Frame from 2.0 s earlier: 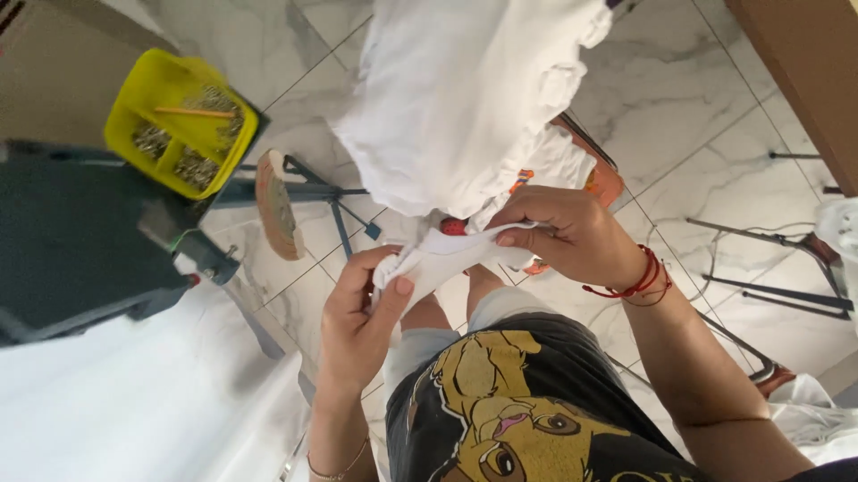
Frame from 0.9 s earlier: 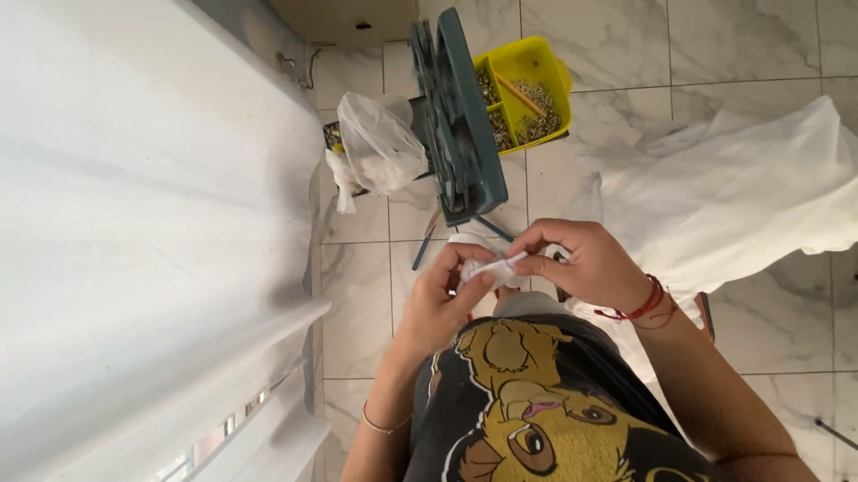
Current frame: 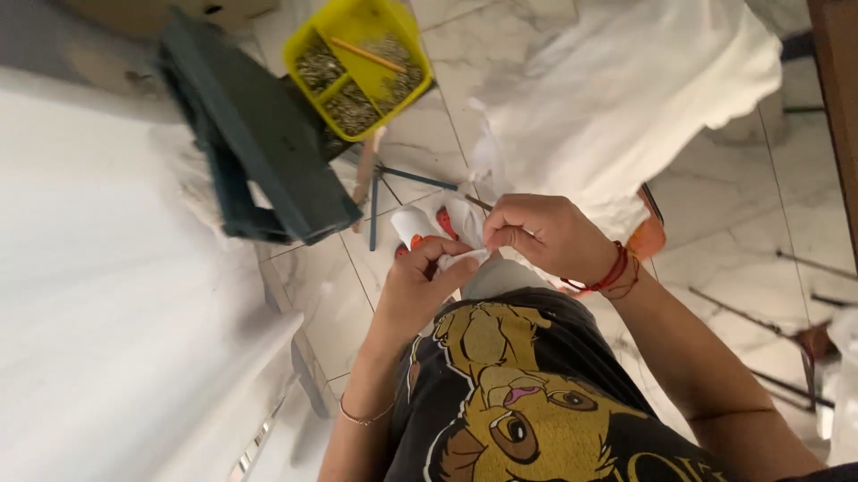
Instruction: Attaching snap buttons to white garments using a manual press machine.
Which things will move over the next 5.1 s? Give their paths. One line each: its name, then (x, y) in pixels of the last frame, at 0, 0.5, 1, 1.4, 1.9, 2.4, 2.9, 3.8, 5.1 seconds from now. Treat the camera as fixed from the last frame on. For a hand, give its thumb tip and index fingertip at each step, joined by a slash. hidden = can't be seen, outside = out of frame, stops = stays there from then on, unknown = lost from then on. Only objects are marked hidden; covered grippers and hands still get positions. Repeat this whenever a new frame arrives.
small white garment with orange print and red lettering: (453, 254) (537, 290) (526, 283) (519, 285) (600, 327) (651, 412) (656, 441) (654, 429) (648, 418)
green-handled thread snips: hidden hidden hidden hidden (649, 289) (702, 403) (691, 411) (702, 421) outside
left hand: (475, 262)/(470, 255) (562, 311)/(553, 298) (547, 299)/(547, 301) (541, 306)/(542, 310) (602, 334)/(600, 338) (662, 415)/(662, 407) (670, 426)/(670, 425) (659, 432)/(665, 432) (616, 403)/(609, 359)
right hand: (484, 232)/(494, 244) (613, 280)/(608, 275) (553, 246)/(543, 247) (555, 244)/(549, 247) (665, 305)/(666, 308) (685, 411)/(689, 406) (678, 413)/(698, 413) (697, 426)/(695, 434) (651, 481)/outside

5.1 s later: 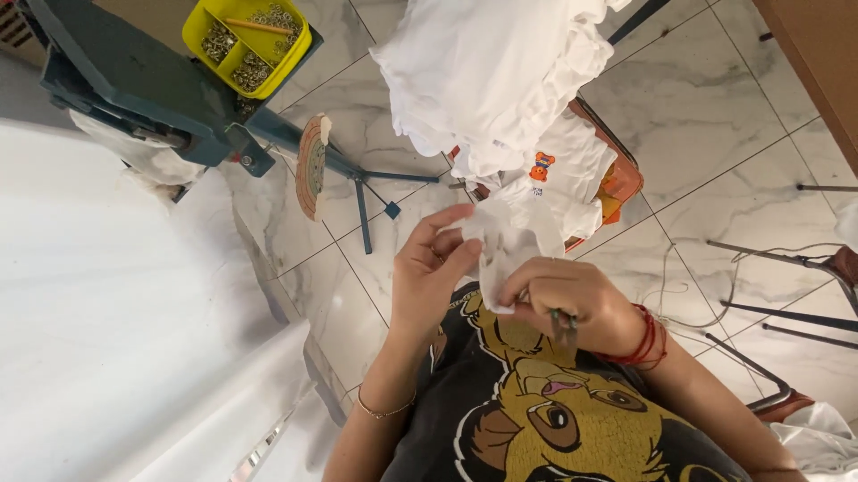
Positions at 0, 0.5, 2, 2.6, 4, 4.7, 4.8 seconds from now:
small white garment with orange print and red lettering: (501, 248) (502, 273) (515, 292) (514, 287) (492, 232) stops
green-handled thread snips: (563, 328) (556, 249) (551, 267) (555, 269) (552, 266) (552, 226) (545, 224)
left hand: (477, 246)/(467, 208) (493, 274)/(476, 206) (498, 286)/(502, 228) (499, 290)/(501, 236) (471, 252)/(475, 221) (481, 275)/(477, 200) (485, 287)/(481, 204)
right hand: (509, 305)/(553, 323) (524, 270)/(527, 230) (537, 270)/(550, 272) (537, 273)/(548, 276) (521, 266)/(525, 264) (524, 240)/(530, 223) (525, 248)/(526, 219)

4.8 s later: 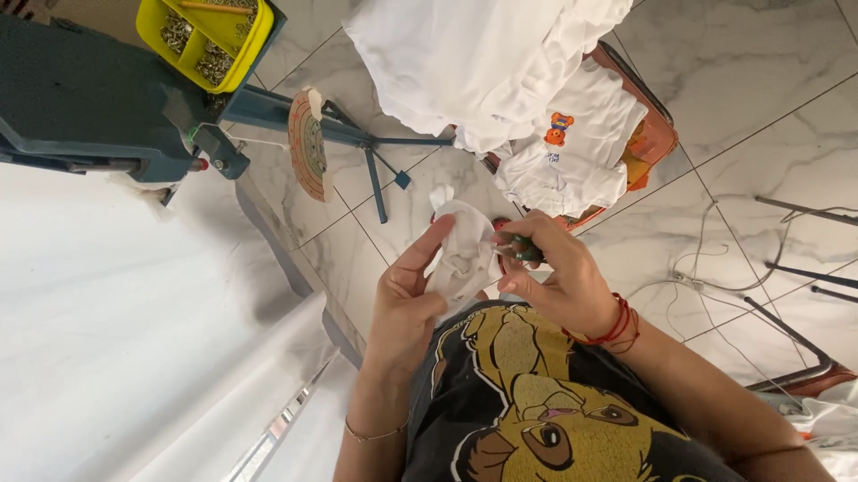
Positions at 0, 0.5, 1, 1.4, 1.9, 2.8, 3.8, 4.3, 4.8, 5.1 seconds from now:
small white garment with orange print and red lettering: (463, 254) (477, 276) (479, 273) (477, 267) (476, 237) (484, 218) (493, 212) (535, 213) (534, 194) (507, 207)
green-handled thread snips: (519, 248) (501, 302) (522, 269) (506, 268) (584, 202) (533, 187) hidden hidden hidden hidden
left hand: (453, 316)/(451, 221) (466, 325)/(474, 244) (469, 320)/(469, 234) (470, 319)/(472, 232) (456, 259)/(449, 233) (486, 273)/(481, 249) (492, 272)/(491, 257) (520, 256)/(528, 256) (527, 235)/(535, 228) (499, 252)/(506, 245)
right hand: (493, 277)/(500, 240) (484, 272)/(485, 269) (513, 278)/(524, 280) (500, 269)/(511, 281) (577, 196)/(580, 195) (533, 186)/(533, 183) (624, 162)/(629, 160) (622, 157)/(619, 161) (546, 211)/(553, 183) (557, 192)/(558, 195)

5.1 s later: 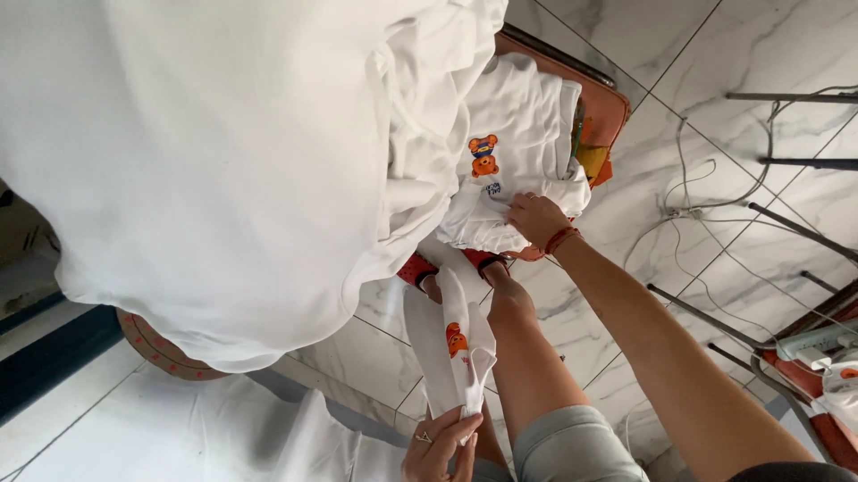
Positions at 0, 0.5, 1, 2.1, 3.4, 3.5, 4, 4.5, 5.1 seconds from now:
small white garment with orange print and red lettering: (456, 345) (432, 337) (431, 336) (431, 348) outside outside outside outside outside
left hand: (471, 426)/(476, 420) (441, 421)/(443, 410) (439, 420)/(441, 410) (445, 433)/(452, 421) outside outside outside outside outside
right hand: (514, 219)/(517, 221) (533, 184)/(519, 187) (513, 199)/(516, 195) (523, 190)/(517, 184) outside outside outside outside outside

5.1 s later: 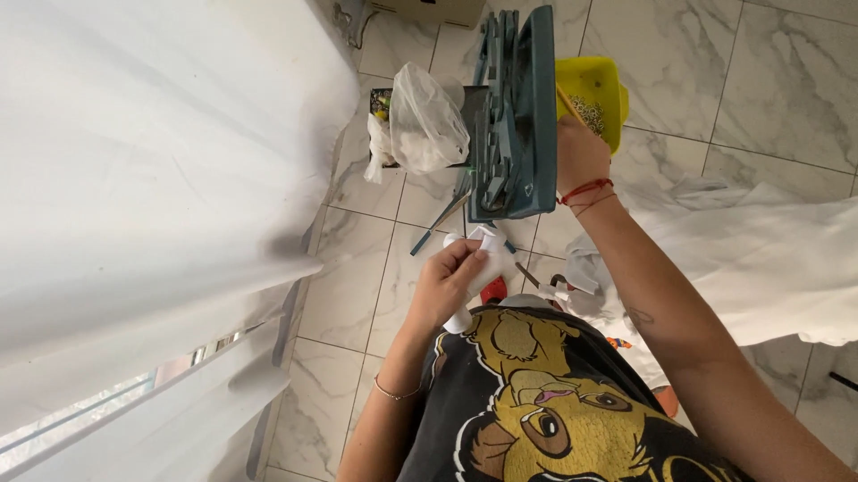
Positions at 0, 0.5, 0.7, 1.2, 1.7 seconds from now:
left hand: (482, 254)/(492, 254) (466, 257)/(485, 251) (487, 267)/(486, 260) (490, 262)/(488, 268) (483, 259)/(482, 275)
right hand: (548, 138)/(551, 147) (531, 156)/(526, 151) (491, 209)/(493, 199) (529, 175)/(530, 162) (584, 124)/(583, 128)

